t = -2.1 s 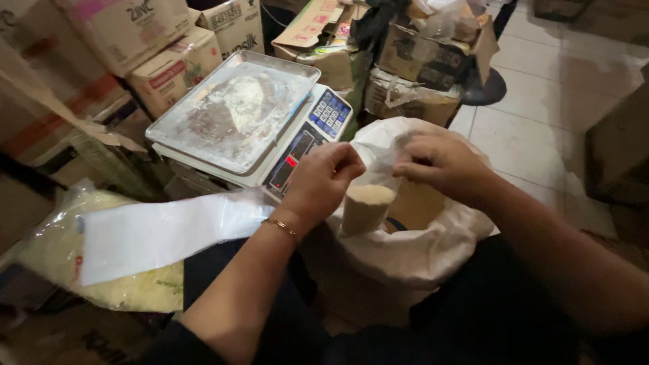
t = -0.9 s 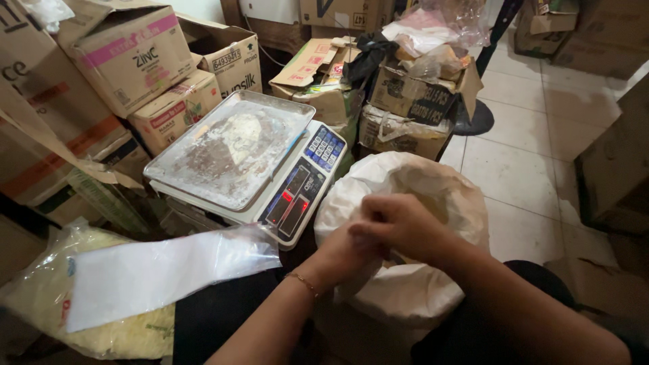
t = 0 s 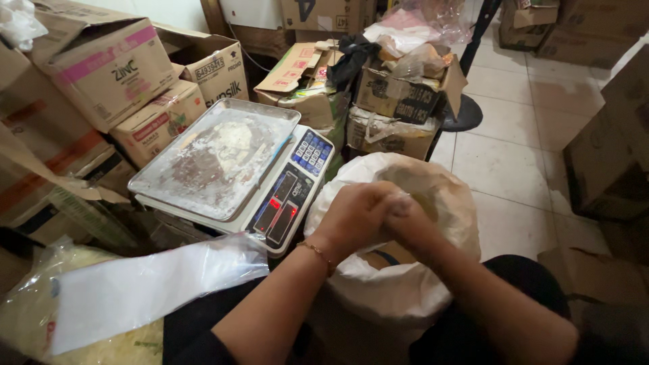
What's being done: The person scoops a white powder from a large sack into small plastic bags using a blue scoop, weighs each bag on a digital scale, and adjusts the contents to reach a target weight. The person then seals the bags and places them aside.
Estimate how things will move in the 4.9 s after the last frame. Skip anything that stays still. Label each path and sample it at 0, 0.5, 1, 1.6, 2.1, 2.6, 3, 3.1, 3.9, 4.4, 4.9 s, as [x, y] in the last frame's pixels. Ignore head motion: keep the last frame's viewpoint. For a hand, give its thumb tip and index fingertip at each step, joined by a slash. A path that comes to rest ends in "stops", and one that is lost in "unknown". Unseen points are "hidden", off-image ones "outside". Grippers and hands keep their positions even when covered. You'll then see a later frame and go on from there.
small knotted plastic bag of powder: [359, 236] [365, 214] [360, 226] [352, 245] [344, 257] [370, 201] [402, 210] [376, 245] [361, 255] [361, 270] [363, 276]
left hand: [399, 198]/[400, 206] [378, 219]/[384, 219] [389, 211]/[394, 219] [375, 217]/[381, 218] [368, 215]/[371, 229] [370, 185]/[365, 178] [379, 170]/[386, 170] [374, 190]/[372, 190] [359, 222]/[356, 225] [363, 236]/[362, 235] [366, 242]/[358, 229]
right hand: [379, 211]/[374, 204] [363, 237]/[368, 227] [360, 215]/[357, 211] [362, 197]/[361, 213] [376, 220]/[372, 211] [389, 191]/[394, 211] [376, 187]/[366, 200] [376, 190]/[367, 192] [364, 219]/[364, 215] [368, 239]/[367, 231] [374, 247]/[369, 242]

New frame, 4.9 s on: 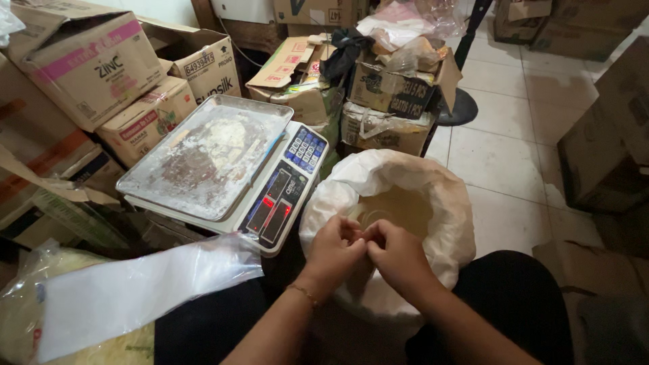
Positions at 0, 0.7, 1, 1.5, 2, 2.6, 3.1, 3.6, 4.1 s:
small knotted plastic bag of powder: [361, 274] [359, 276] [360, 275] [368, 274] [377, 267] [391, 254] [456, 180] [492, 167] [460, 179]
left hand: [363, 240]/[355, 227] [358, 234]/[353, 225] [362, 235]/[354, 226] [375, 248]/[374, 247] [375, 245]/[379, 244] [372, 217]/[384, 218] [390, 215]/[395, 210] [371, 265]/[376, 262] [362, 274]/[369, 273]
right hand: [371, 245]/[366, 240] [367, 245]/[370, 239] [365, 244]/[373, 240] [378, 236]/[387, 238] [377, 233]/[376, 246] [399, 199]/[395, 208] [484, 173]/[456, 176] [501, 170]/[498, 170] [459, 189]/[455, 191]

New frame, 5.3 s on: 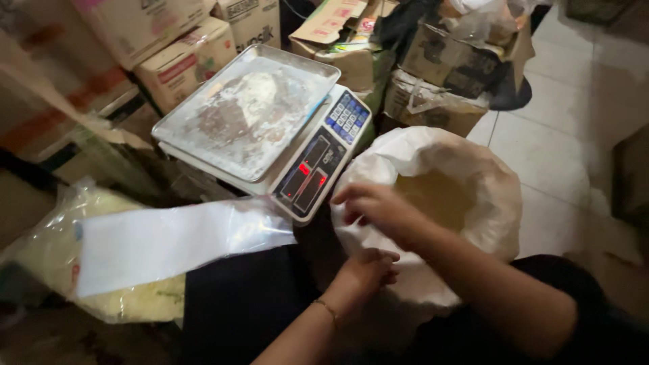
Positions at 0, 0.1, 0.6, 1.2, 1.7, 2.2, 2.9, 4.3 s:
small open clear plastic bag: hidden hidden [258, 226] [342, 208] [408, 212] [374, 244] [384, 242] [376, 255]
left hand: [387, 262]/[394, 261] [390, 274]/[391, 277] [388, 269]/[389, 258] [305, 206]/[330, 194] [357, 239]/[363, 233] [363, 221]/[352, 229] [372, 231]/[362, 253] [353, 243]/[375, 235]
right hand: [351, 208]/[337, 206] [323, 225]/[311, 222] [277, 222]/[285, 231] [387, 188]/[381, 184] [458, 178]/[452, 180] [382, 229]/[381, 220] [404, 216]/[394, 211] [383, 206]/[392, 192]

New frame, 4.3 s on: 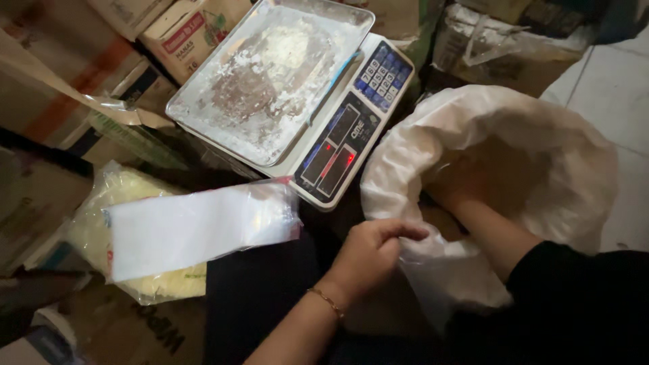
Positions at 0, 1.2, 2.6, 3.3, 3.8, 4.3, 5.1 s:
small open clear plastic bag: [421, 259] [412, 238] [436, 212] [458, 230] [458, 230] [459, 229] [454, 218]
clear plastic scooping container: [446, 172] hidden [467, 176] [559, 206] [570, 203] [577, 199] [584, 182]
left hand: [393, 242]/[421, 233] [392, 226]/[417, 214] [409, 192]/[415, 164] [474, 204]/[467, 191] [471, 198]/[480, 179] [471, 196]/[476, 182] [460, 185]/[461, 180]
right hand: [431, 180]/[442, 163] [430, 165]/[432, 160] [474, 199]/[467, 184] [597, 246]/[619, 184] [615, 235]/[634, 163] [617, 231]/[643, 147] [618, 214]/[643, 159]

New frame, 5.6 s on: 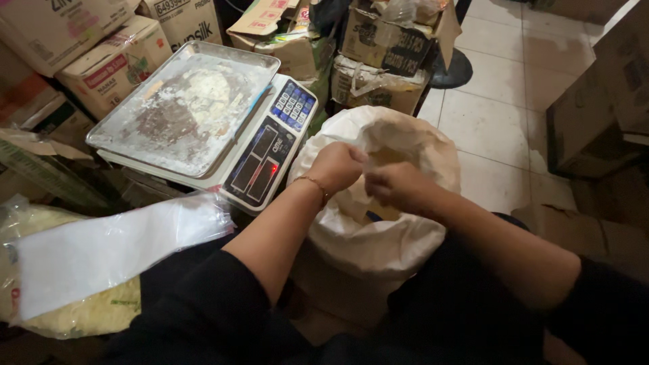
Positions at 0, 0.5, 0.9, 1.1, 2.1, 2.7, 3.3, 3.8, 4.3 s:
small open clear plastic bag: [353, 198] [375, 151] [381, 178] [386, 203] [402, 192] [338, 139] [179, 114] [195, 119] [191, 127]
left hand: [358, 164]/[362, 162] [376, 171]/[374, 143] [391, 155]/[402, 155] [391, 173]/[399, 184] [405, 225]/[413, 206] [336, 175]/[345, 145] [159, 110]/[161, 99] [165, 122]/[172, 112] [226, 129]/[227, 107]
right hand: [368, 187]/[372, 190] [396, 125]/[394, 136] [394, 120]/[393, 132] [385, 148]/[384, 156] [424, 138]/[426, 156] [350, 94]/[365, 103] [203, 65]/[210, 83] [231, 91]/[232, 105] [337, 131]/[338, 137]

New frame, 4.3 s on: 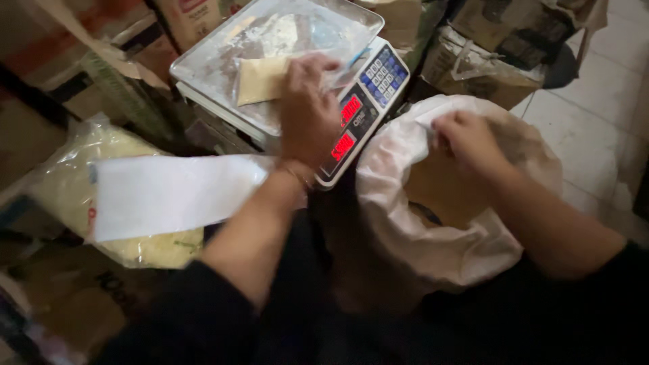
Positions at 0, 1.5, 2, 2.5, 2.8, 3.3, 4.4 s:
blue plastic scoop: [424, 212] [419, 196] [454, 189] [438, 101] [389, 70] [353, 62] [447, 204]
left hand: [325, 96]/[334, 71] [391, 230]/[406, 209] [389, 233]/[401, 213] [386, 226]/[399, 211] [383, 227]/[397, 209] [386, 227]/[395, 206] [390, 229]/[397, 200]
right hand: [435, 120]/[432, 126] [424, 218]/[434, 208] [499, 210]/[488, 207] [498, 122]/[487, 133] [450, 73]/[437, 83] [404, 52]/[396, 48] [472, 208]/[481, 210]

